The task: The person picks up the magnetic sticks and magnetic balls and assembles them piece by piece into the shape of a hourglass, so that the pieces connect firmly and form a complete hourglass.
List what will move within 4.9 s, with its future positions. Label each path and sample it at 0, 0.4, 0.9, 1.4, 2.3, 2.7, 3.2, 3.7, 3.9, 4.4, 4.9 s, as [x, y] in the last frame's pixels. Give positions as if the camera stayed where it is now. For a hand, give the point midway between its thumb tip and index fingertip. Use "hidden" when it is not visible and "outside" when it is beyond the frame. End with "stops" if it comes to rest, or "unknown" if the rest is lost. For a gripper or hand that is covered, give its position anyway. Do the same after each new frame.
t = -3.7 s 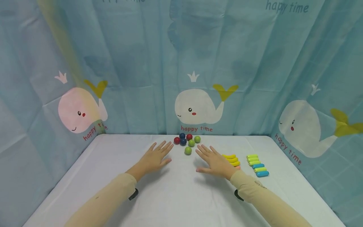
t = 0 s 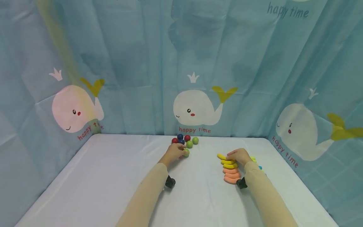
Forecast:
green magnetic ball: [186, 153] [182, 153] [178, 154] [173, 158] [171, 160] [171, 163] [172, 163] [174, 166] stops
yellow curved magnetic stick: [225, 158] [219, 156] [212, 158] [204, 163] [191, 171] [190, 174] [185, 173] stops
left hand: [183, 152] [180, 152] [175, 154] [171, 159] [168, 162] [168, 164] [170, 162] [170, 164] stops
right hand: [225, 159] [218, 158] [211, 160] [203, 165] [189, 175] [187, 177] [182, 177] stops

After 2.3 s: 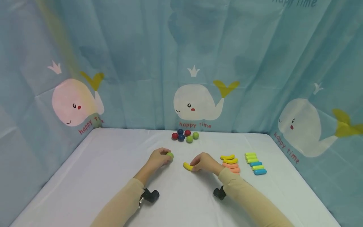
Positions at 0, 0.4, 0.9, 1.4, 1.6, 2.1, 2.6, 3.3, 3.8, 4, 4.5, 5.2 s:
green magnetic ball: [170, 156] [170, 159] [171, 158] [173, 161] [173, 161] [174, 162] [174, 162] [174, 162] [174, 162] [175, 162] [174, 162] [171, 163]
yellow curved magnetic stick: [189, 167] [189, 169] [183, 169] [182, 169] [182, 169] [181, 170] stops
right hand: [188, 170] [187, 172] [181, 172] [181, 171] [181, 172] [180, 172] [180, 171] [180, 172] [180, 172] [181, 171] [182, 173] [179, 171]

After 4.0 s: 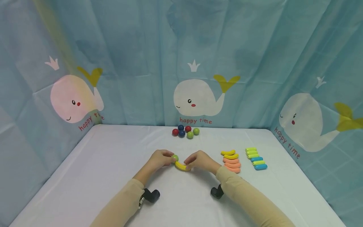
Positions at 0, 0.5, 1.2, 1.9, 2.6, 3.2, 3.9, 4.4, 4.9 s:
right hand: [181, 167] [183, 170] [180, 167] [180, 166] [189, 142] [190, 133] [187, 133] [185, 136] [185, 139]

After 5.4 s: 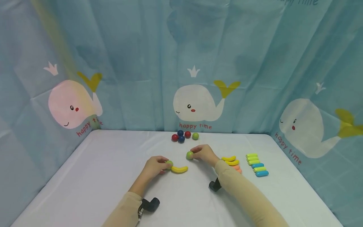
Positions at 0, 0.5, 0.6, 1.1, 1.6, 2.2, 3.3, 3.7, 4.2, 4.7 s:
green magnetic ball: [190, 155] [189, 161] [188, 162] [188, 162] [188, 162] [188, 162] [189, 164] stops
left hand: [166, 164] [164, 163] [164, 163] [164, 163] [173, 170] [172, 169] [164, 163] [167, 163] [170, 172] [170, 167]
right hand: [187, 155] [185, 161] [185, 161] [184, 162] [184, 162] [184, 163] stops

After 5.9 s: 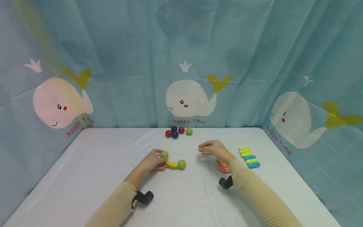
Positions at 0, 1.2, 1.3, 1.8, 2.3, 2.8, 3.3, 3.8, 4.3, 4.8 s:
yellow curved magnetic stick: hidden [221, 153] [221, 153] [220, 150] [209, 151] [195, 167] [193, 168] [192, 168] [191, 167] [187, 167]
left hand: [161, 156] [162, 156] [162, 156] [161, 159] [161, 161] [161, 160] [161, 160] [162, 160] [170, 166] [169, 166]
right hand: [195, 149] [222, 151] [222, 151] [221, 152] [210, 152] [197, 167] [194, 168] [193, 167] [192, 166] [189, 166]

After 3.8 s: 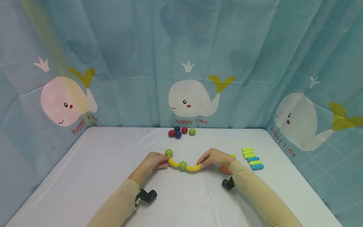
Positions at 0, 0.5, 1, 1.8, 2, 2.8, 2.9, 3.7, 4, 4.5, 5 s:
yellow curved magnetic stick: [173, 163] [171, 161] [168, 160] stops
green magnetic ball: [192, 132] [192, 132] [192, 132] [192, 132] [192, 132] [192, 133] [192, 135] [199, 154] [199, 159] [199, 161] [197, 163]
left hand: [164, 160] [172, 165] [170, 165] [170, 166] [170, 166] [169, 167] [170, 166] [169, 166] stops
right hand: [195, 167] [194, 166] [191, 166] [193, 132] [192, 131] [188, 133] [189, 134] [194, 154] [195, 158] [195, 161] [194, 163]

